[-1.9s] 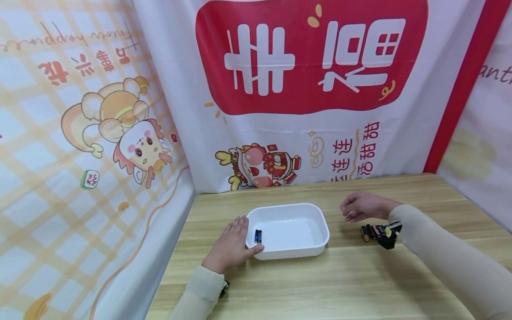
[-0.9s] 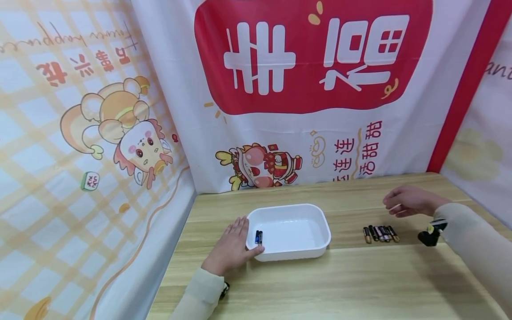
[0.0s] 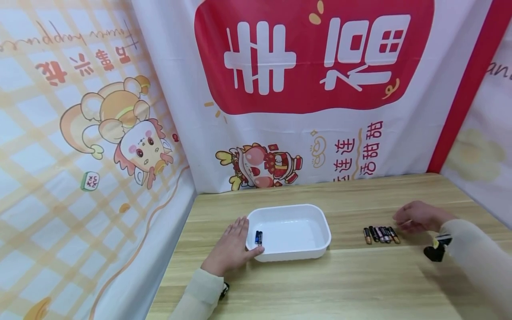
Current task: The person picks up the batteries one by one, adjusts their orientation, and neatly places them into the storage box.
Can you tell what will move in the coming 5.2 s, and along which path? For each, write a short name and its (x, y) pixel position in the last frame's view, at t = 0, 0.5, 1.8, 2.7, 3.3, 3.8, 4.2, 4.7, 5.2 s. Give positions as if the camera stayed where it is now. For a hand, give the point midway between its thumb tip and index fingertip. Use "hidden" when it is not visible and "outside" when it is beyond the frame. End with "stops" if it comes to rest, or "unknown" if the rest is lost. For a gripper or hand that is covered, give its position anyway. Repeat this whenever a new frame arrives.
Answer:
black and gold battery: (394, 234) (394, 234) (395, 235) (396, 229) (386, 224) (376, 222) (367, 220) (357, 219) (347, 219)
right hand: (389, 219) (388, 225) (388, 231) (391, 225) (378, 221) (368, 218) (360, 217) (350, 215) (341, 215)

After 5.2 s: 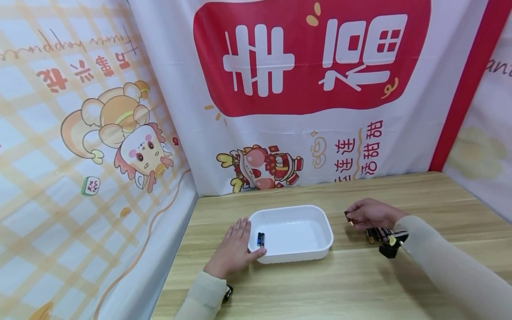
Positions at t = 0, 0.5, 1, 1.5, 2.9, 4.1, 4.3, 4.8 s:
black and gold battery: (349, 218) (335, 218) (325, 219) (316, 218) (294, 227) (278, 230) (275, 230) (270, 233)
right hand: (342, 215) (329, 214) (319, 215) (310, 214) (289, 224) (273, 226) (270, 227) (265, 230)

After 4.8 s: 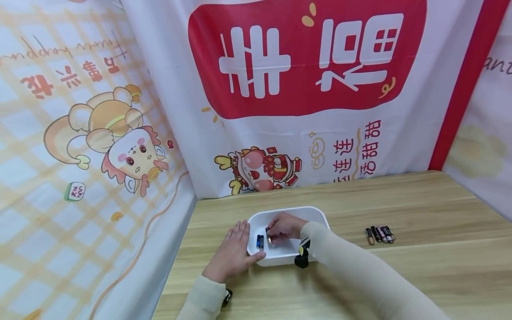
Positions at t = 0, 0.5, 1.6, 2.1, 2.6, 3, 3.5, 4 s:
right hand: (264, 233) (262, 237) (262, 237) (262, 238) (264, 238) (272, 239) (280, 232) (302, 223)

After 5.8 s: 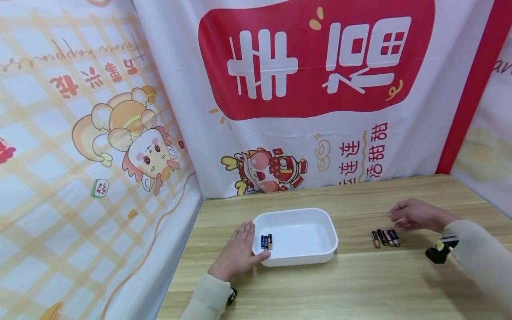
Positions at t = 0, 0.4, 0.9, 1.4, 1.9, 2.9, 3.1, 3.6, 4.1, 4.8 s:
right hand: (384, 215) (403, 216) (411, 227) (406, 231) (396, 231) (389, 233) stops

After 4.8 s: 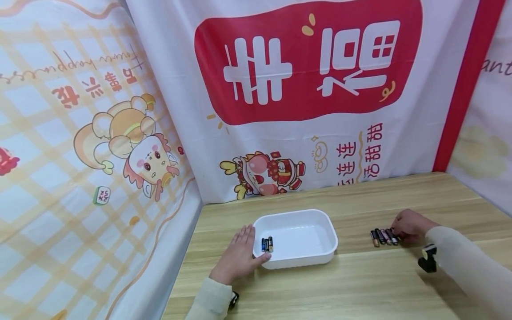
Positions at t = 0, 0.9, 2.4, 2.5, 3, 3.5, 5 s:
black battery with copper-pink end: (393, 236) (394, 227) (358, 215) (355, 215) (340, 215) (322, 217) (291, 230)
right hand: (390, 231) (388, 224) (352, 212) (350, 211) (335, 212) (318, 214) (286, 226)

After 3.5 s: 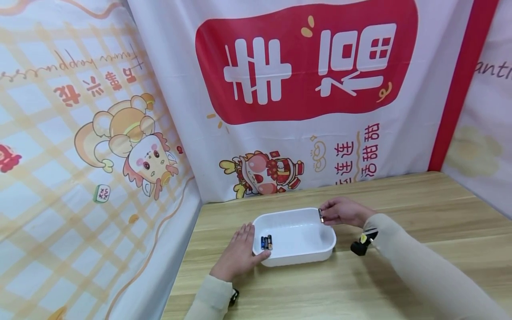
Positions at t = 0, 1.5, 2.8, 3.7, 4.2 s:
black battery with copper-pink end: (321, 215) (290, 228) (276, 240) stops
right hand: (316, 213) (285, 225) (271, 237) stops

